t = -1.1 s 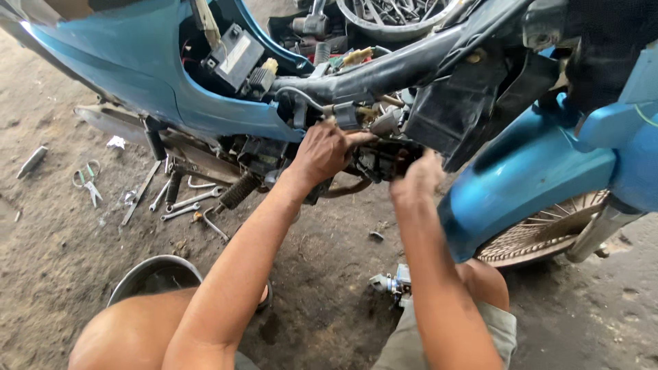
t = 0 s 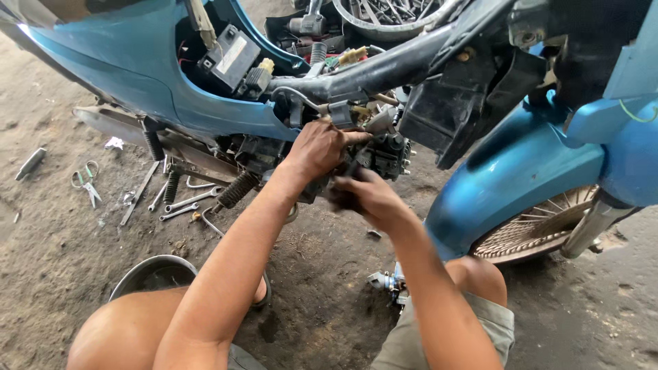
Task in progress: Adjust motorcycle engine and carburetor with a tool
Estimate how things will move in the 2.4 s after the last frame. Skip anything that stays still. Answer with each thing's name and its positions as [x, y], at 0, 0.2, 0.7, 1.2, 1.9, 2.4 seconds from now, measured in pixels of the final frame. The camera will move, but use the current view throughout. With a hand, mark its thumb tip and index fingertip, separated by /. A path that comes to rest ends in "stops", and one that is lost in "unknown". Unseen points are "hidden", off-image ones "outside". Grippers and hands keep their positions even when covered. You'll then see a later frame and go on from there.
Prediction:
ratchet wrench with black handle: [351, 173] [390, 164] [368, 170] [390, 165] [345, 168] [394, 155]
left hand: [342, 139]/[368, 135] [342, 144]/[368, 134] [344, 143]/[370, 132] [346, 144]/[367, 134] [347, 141]/[367, 139] [356, 147]/[368, 125]
right hand: [332, 181]/[333, 176] [407, 163]/[405, 169] [354, 179]/[366, 170] [410, 167]/[405, 175] [323, 180]/[326, 172] [421, 133]/[417, 138]

